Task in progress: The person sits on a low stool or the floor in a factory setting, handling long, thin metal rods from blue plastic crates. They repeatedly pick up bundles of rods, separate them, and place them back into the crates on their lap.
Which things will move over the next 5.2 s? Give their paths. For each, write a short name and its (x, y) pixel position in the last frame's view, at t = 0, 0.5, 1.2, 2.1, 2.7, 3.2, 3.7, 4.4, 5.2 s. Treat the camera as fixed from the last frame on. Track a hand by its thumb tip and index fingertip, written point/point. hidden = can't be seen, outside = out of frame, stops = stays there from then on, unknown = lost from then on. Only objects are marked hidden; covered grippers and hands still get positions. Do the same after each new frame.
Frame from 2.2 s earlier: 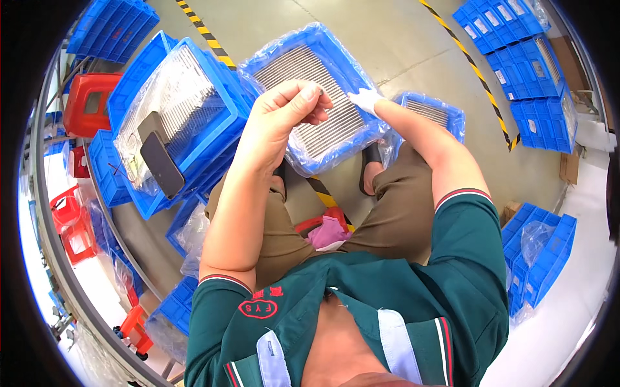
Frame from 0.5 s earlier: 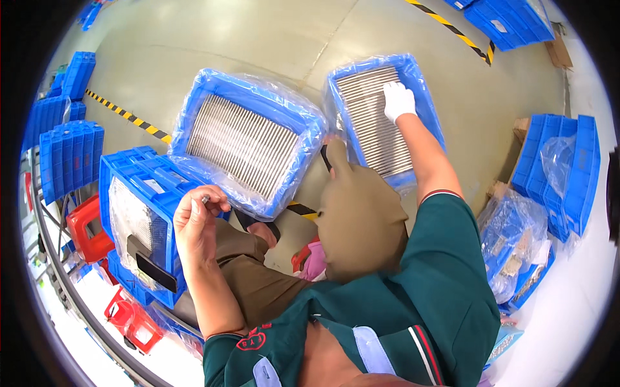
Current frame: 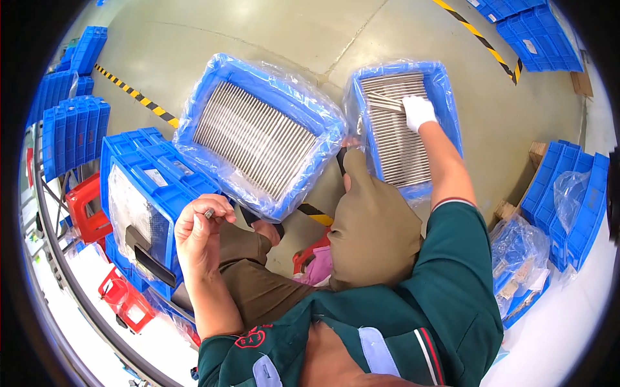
bundle of thin metal rods: (387, 103) (398, 144) (215, 80) (157, 180) (162, 168) (160, 151) (247, 26) (160, 168) (164, 168)
left hand: (196, 216)/(219, 213) (199, 224)/(215, 217) (128, 208)/(146, 203) (147, 215)/(158, 202) (171, 208)/(189, 203) (203, 225)/(223, 229) (179, 234)/(199, 238) (146, 210)/(162, 206) (170, 205)/(188, 206)
right hand: (410, 109)/(408, 105) (394, 160)/(398, 161) (257, 134)/(276, 135) (182, 204)/(189, 197) (182, 190)/(189, 189) (168, 173)/(181, 176) (217, 52)/(224, 60) (183, 192)/(196, 184) (188, 194)/(192, 191)

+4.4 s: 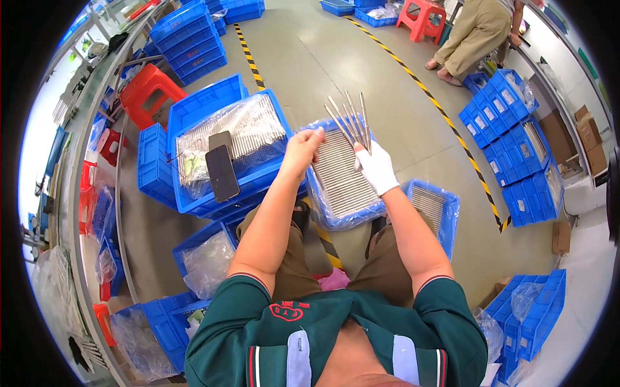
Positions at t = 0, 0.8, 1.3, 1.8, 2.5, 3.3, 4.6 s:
bundle of thin metal rods: (355, 128) (361, 130) (371, 121) (392, 122) (357, 130) (355, 136) (362, 134)
few thin metal rods: hidden (336, 162) (339, 160) (356, 180) (348, 182) (312, 145) (336, 167)
left hand: (323, 131)/(325, 142) (350, 143)/(355, 153) (346, 145)/(349, 155) (368, 169)/(367, 181) (351, 164)/(358, 177) (306, 120)/(317, 126) (351, 144)/(357, 152)
right hand: (356, 146)/(356, 152) (357, 150)/(355, 152) (363, 136)/(363, 141) (375, 127)/(375, 134) (348, 152)/(349, 155) (357, 154)/(355, 157) (355, 149)/(353, 149)

